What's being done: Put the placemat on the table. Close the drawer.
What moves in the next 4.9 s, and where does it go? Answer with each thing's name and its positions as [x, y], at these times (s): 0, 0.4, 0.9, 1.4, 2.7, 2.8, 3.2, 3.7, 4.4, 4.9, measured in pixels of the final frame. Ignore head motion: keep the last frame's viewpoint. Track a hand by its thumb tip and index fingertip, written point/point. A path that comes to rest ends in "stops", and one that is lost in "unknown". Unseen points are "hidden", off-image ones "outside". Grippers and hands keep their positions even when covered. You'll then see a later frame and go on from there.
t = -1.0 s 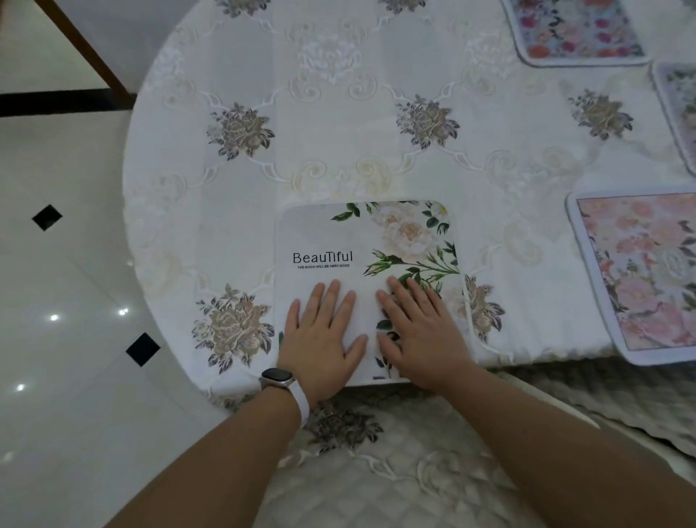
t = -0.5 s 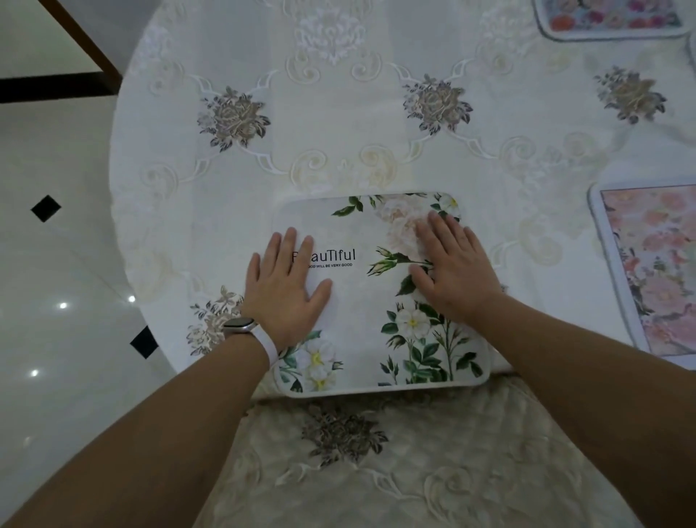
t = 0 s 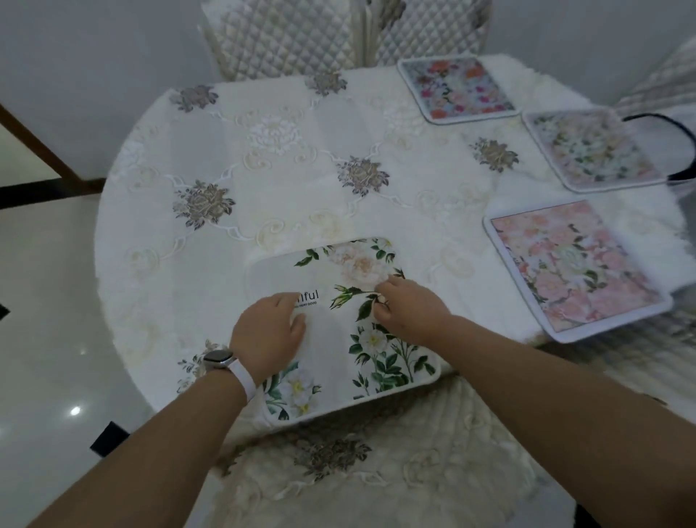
left hand: [301, 315]/[294, 303] [401, 309]/[399, 290] outside/[687, 505] unknown
right hand: [377, 302]/[380, 297] [480, 316]/[480, 292] outside unknown

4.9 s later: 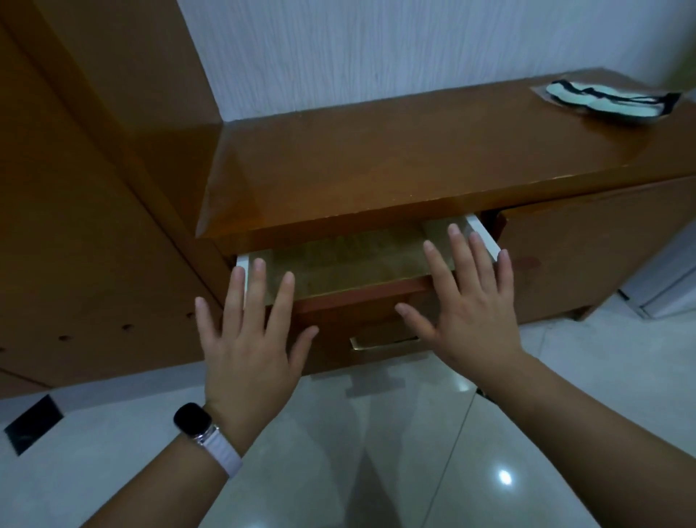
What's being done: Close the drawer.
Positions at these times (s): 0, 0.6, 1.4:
wooden drawer with brass handle: [375, 299] [370, 287] [361, 271]
left hand: [307, 323]/[282, 273] [299, 328]/[300, 289] [300, 297]/[296, 259]
right hand: [402, 299]/[432, 241] [417, 290]/[436, 241] [397, 285]/[417, 240]

